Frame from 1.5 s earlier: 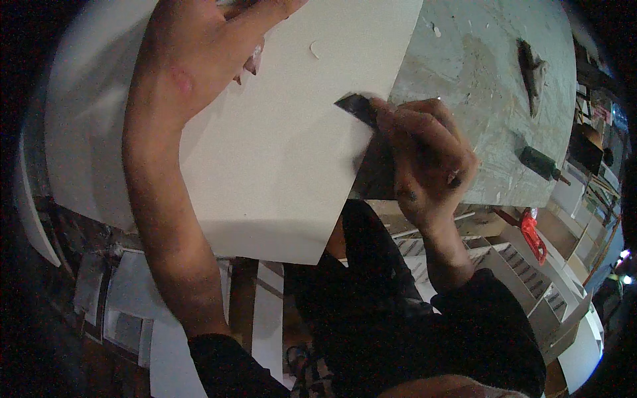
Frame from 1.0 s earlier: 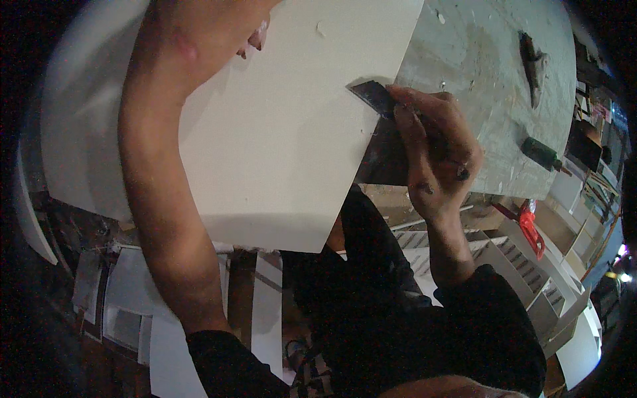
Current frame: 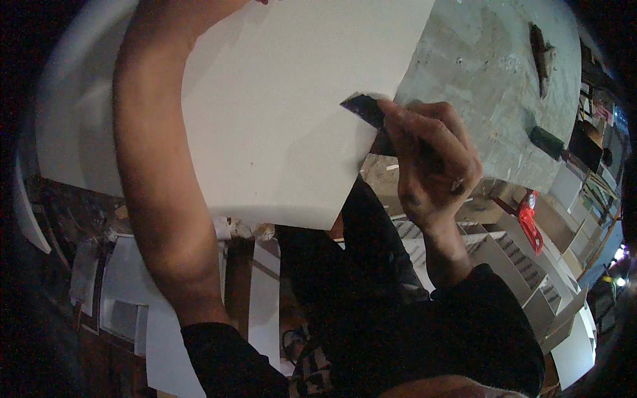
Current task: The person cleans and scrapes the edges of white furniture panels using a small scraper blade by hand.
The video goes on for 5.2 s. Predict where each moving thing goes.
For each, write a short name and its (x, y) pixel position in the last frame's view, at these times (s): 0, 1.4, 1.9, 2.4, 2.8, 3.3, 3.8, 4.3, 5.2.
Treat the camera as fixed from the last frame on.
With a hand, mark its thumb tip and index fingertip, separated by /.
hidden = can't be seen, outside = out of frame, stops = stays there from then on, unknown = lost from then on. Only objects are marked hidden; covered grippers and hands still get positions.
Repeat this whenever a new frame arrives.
small dark scraper blade: (365, 109) (331, 186) (328, 200) (316, 204) (372, 199) (383, 194) (380, 194) (377, 199) (384, 250)
right hand: (389, 130)/(390, 105) (354, 193)/(354, 184) (347, 220)/(345, 198) (342, 221)/(339, 202) (384, 212)/(383, 194) (391, 204)/(387, 196) (386, 202)/(384, 194) (387, 208)/(383, 202) (381, 264)/(396, 253)

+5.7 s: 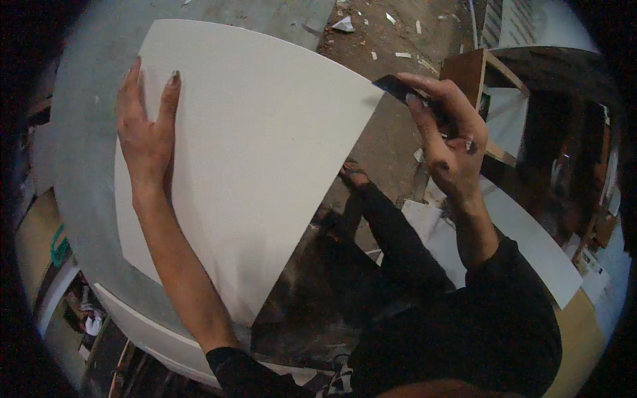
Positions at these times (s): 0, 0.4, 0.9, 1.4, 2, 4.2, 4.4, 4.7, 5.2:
small dark scraper blade: (396, 89) (375, 87) (347, 106) (299, 169) (309, 147) (247, 298) (249, 294) (245, 302) (245, 299)
left hand: (179, 76)/(147, 55) (177, 80)/(141, 61) (177, 80)/(140, 60) (173, 75)/(149, 53) (161, 174)/(133, 145) unknown
right hand: (417, 104)/(408, 79) (395, 95)/(380, 75) (373, 121)/(353, 99) (330, 180)/(306, 160) (337, 158)/(317, 145) (264, 306)/(244, 300) (266, 301)/(247, 296) (262, 309)/(245, 305) (258, 306)/(248, 303)

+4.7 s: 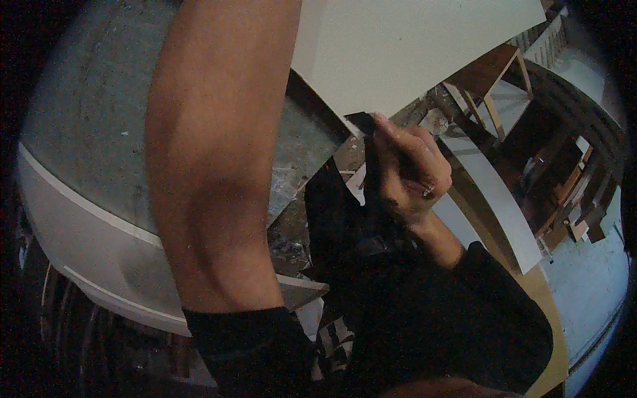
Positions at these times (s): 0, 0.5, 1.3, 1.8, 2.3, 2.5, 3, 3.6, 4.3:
small dark scraper blade: (361, 122) (364, 118) (403, 135) (397, 80) (426, 44) (430, 77) (390, 205) (352, 242) (319, 136)
white furniture panel: (378, 40) (378, 40) (378, 40) (378, 40) outside outside (400, 77) (353, 152) (440, 149)
right hand: (382, 144)/(383, 119) (382, 136)/(383, 120) (408, 146)/(404, 139) (404, 84)/(402, 82) (434, 40)/(422, 42) (433, 73)/(425, 77) (393, 202)/(391, 201) (355, 241)/(352, 243) (319, 133)/(312, 127)

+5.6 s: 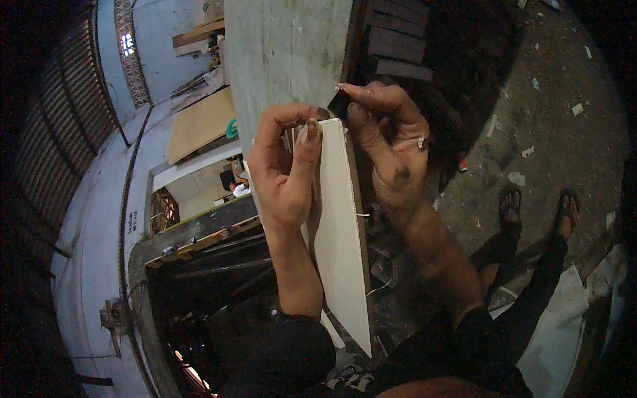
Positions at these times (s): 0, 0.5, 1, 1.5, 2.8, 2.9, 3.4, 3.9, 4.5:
small dark scraper blade: (339, 103) (344, 118) (338, 110) (343, 136) (417, 145) (418, 152) (424, 178) (425, 174) (426, 169)
white furniture panel: (333, 219) (334, 219) (329, 218) (331, 219) (330, 242) stops
left hand: (311, 128)/(311, 117) (315, 126)/(314, 113) (309, 125)/(309, 113) (309, 121)/(310, 109) (329, 170)/(295, 103) (339, 178)/(299, 104) (365, 174)/(313, 101) (347, 180)/(305, 113) (352, 171)/(304, 98)
right hand: (346, 114)/(341, 96) (345, 128)/(347, 110) (345, 119)/(343, 93) (347, 142)/(351, 124) (423, 149)/(418, 128) (425, 153)/(423, 134) (432, 180)/(431, 165) (433, 177)/(431, 162) (432, 173)/(429, 156)

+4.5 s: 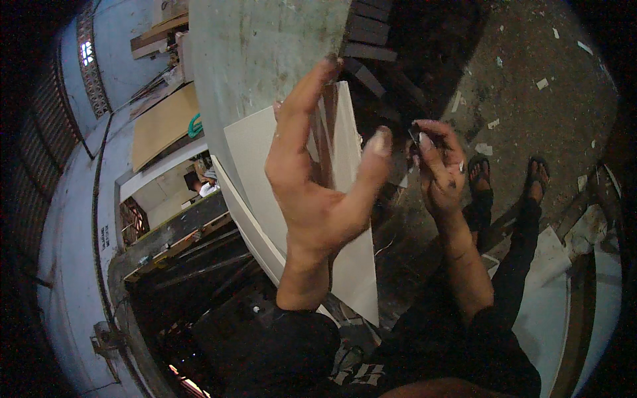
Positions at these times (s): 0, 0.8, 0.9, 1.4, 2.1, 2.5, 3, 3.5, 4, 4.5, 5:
small dark scraper blade: (414, 137) (383, 108) (396, 101) (401, 151) (387, 147) (392, 145) (387, 144) (385, 142) (384, 128) (387, 129) (413, 116)
left hand: (370, 131)/(322, 65) (345, 118)/(322, 74) (344, 118)/(320, 72) (350, 111)/(328, 70) (351, 116)/(328, 74) (351, 118)/(329, 75) unknown
right hand: (420, 140)/(416, 125) (391, 104)/(382, 86) (397, 111)/(393, 93) (404, 151)/(411, 136) (388, 147)/(396, 136) (394, 147)/(402, 134) (388, 146)/(398, 133) (386, 144)/(395, 131) (387, 128)/(392, 120) (394, 135)/(406, 118) (413, 135)/(427, 113)

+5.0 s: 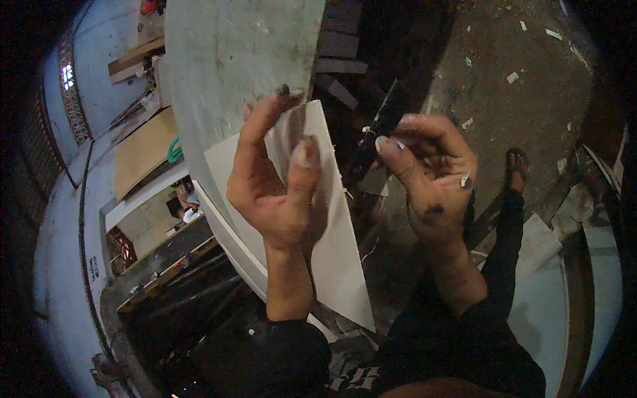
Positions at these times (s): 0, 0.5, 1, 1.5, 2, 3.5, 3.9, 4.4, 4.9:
small dark scraper blade: (378, 131) (387, 126) (354, 144) (346, 142) (350, 126) (397, 92) (396, 91) (411, 94) (378, 138)
left hand: (311, 143)/(272, 92) (364, 141)/(329, 74) (304, 53)/(279, 12) (315, 57)/(294, 31) (295, 51)/(280, 27) (329, 84)/(297, 37) (372, 109)/(344, 39) (316, 79)/(291, 23) (281, 49)/(255, 17)
right hand: (379, 149)/(391, 126) (401, 148)/(410, 119) (368, 156)/(370, 132) (362, 151)/(359, 132) (358, 130)/(361, 111) (394, 109)/(402, 80) (389, 120)/(413, 86) (417, 103)/(425, 81) (385, 133)/(370, 116)

